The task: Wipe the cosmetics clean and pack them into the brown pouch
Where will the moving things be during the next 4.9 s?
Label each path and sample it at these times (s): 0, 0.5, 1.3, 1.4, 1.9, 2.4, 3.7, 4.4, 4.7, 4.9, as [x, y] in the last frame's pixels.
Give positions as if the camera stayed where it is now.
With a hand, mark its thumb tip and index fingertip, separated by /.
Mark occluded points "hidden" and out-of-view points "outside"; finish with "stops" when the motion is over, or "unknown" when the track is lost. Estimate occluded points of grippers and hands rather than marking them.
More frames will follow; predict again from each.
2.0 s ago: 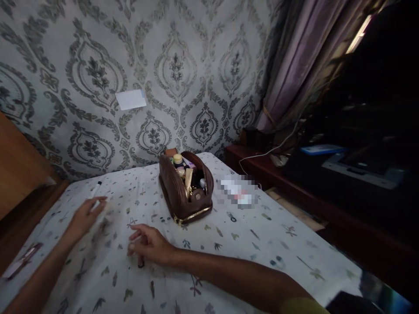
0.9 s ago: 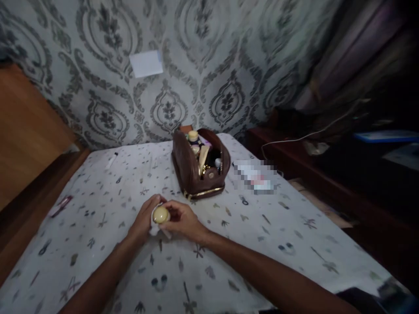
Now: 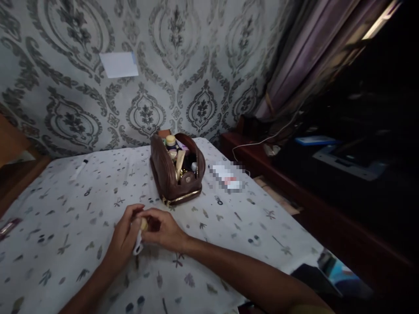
white wipe: [138, 242] [133, 237] [132, 229] [138, 229] [126, 219] [134, 224] [126, 236] [129, 234] [133, 235] [132, 235]
small jar with yellow lid: [144, 224] [139, 219] [146, 211] [149, 209] [148, 211] [141, 219] [135, 237] [139, 230] [142, 230] [141, 233]
left hand: [140, 214]/[143, 208] [130, 206]/[146, 208] [132, 208]/[132, 202] [139, 214]/[137, 203] [132, 211]/[134, 210] [145, 216]/[142, 223] [136, 208]/[134, 227] [142, 210]/[142, 222] [147, 215]/[140, 230] [145, 214]/[137, 231]
right hand: [137, 239]/[135, 219] [138, 231]/[145, 214] [146, 216]/[149, 206] [150, 210]/[151, 206] [144, 219]/[149, 206] [141, 234]/[142, 217] [133, 253]/[138, 223] [132, 246]/[135, 221] [130, 251]/[142, 223] [130, 253]/[140, 225]

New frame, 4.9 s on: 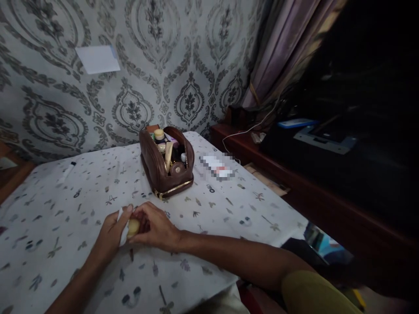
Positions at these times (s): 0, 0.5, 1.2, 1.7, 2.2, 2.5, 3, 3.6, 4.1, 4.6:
white wipe: [124, 229] [119, 230] [118, 230] [118, 223] [126, 226] [121, 228] [122, 226] [132, 214] [129, 219] [131, 225]
small jar with yellow lid: [133, 227] [129, 229] [131, 228] [130, 225] [135, 219] [132, 224] [133, 217] [140, 208] [140, 210] [140, 212]
left hand: [136, 207]/[130, 225] [133, 212]/[129, 219] [130, 205]/[121, 222] [121, 200]/[121, 218] [130, 204]/[129, 217] [126, 202]/[129, 209] [125, 201]/[131, 209] [137, 212]/[136, 194] [135, 212]/[141, 214] [133, 208]/[138, 213]
right hand: [123, 247]/[131, 219] [125, 245]/[123, 221] [121, 247]/[128, 220] [126, 238]/[128, 216] [130, 231]/[128, 211] [128, 237]/[127, 215] [128, 231]/[133, 210] [130, 225]/[136, 208] [135, 224]/[130, 211] [137, 223]/[136, 209]

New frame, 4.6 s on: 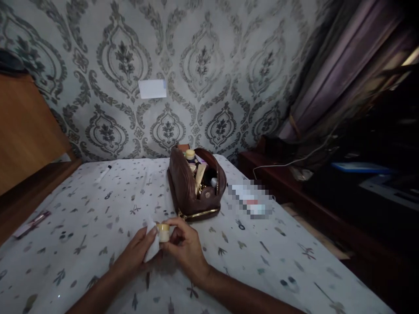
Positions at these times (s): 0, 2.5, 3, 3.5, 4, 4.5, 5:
small jar with yellow lid: [163, 232] [192, 156] stops
right hand: [159, 244]/[160, 227] [193, 161]/[193, 160] unknown

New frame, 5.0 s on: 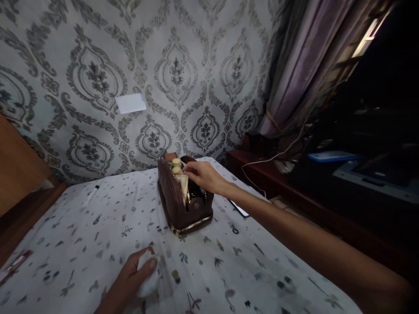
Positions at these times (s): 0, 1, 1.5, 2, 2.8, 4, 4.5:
white wipe: [147, 273] [148, 273] [148, 272] [148, 273] [142, 257] [94, 203] [141, 259]
white tube with black cap: [91, 195] [91, 195] [91, 195] [91, 195] [91, 195] [99, 193] [147, 232]
left hand: [154, 256]/[155, 252] [154, 258]/[157, 250] [155, 258]/[156, 251] [157, 257]/[157, 260] [146, 240]/[146, 250] [98, 198]/[97, 201] [143, 253]/[146, 240]
right hand: [188, 172]/[183, 173] [189, 185]/[191, 176] [190, 181]/[193, 175] [191, 175]/[191, 175] [149, 256]/[170, 262] [127, 250]/[136, 259] [146, 230]/[140, 232]

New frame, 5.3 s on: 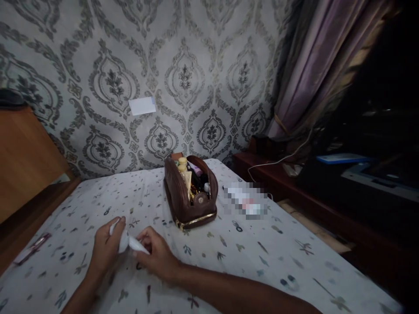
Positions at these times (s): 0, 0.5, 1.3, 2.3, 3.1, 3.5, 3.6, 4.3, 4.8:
white wipe: [121, 239] [125, 253] [138, 258] [139, 244] [119, 235] [137, 238] [144, 241] [119, 241] [123, 244]
white tube with black cap: [136, 245] [149, 233] [138, 248] [140, 251] [128, 246] [132, 224] [138, 223] [128, 246] [129, 238]
left hand: [126, 218]/[119, 234] [139, 226]/[135, 238] [144, 230]/[144, 222] [143, 232]/[144, 231] [123, 216]/[124, 219] [138, 223]/[136, 217] [150, 232]/[145, 219] [124, 217]/[121, 224] [130, 222]/[136, 225]
right hand: [128, 254]/[137, 245] [149, 228]/[153, 232] [135, 252]/[139, 258] [137, 261]/[134, 243] [136, 255]/[134, 247] [141, 250]/[146, 238] [145, 251]/[148, 238] [133, 260]/[134, 262] [138, 254]/[136, 251]

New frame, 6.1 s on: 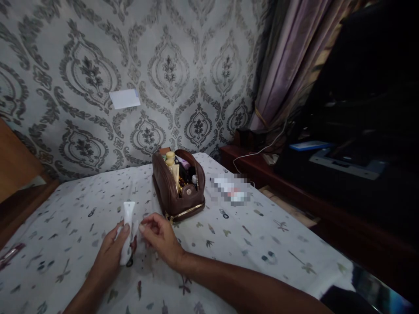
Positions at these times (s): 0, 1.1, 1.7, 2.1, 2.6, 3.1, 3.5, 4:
white wipe: [124, 250] [131, 259] [118, 250] [109, 243] [136, 241] [116, 239] [109, 245] [117, 258]
white tube with black cap: [128, 222] [137, 237] [122, 238] [122, 248] [137, 224] [127, 246] [123, 249] [143, 253]
left hand: [132, 223]/[131, 238] [144, 239]/[143, 248] [120, 219]/[125, 232] [110, 216]/[117, 225] [143, 234]/[140, 215] [117, 218]/[120, 224] [112, 220]/[106, 240] [129, 235]/[123, 232]
right hand: [137, 228]/[140, 227] [141, 220]/[144, 226] [121, 265]/[133, 250] [116, 277]/[131, 259] [135, 247]/[143, 242] [127, 274]/[127, 260] [135, 273]/[126, 266] [156, 280]/[154, 267]

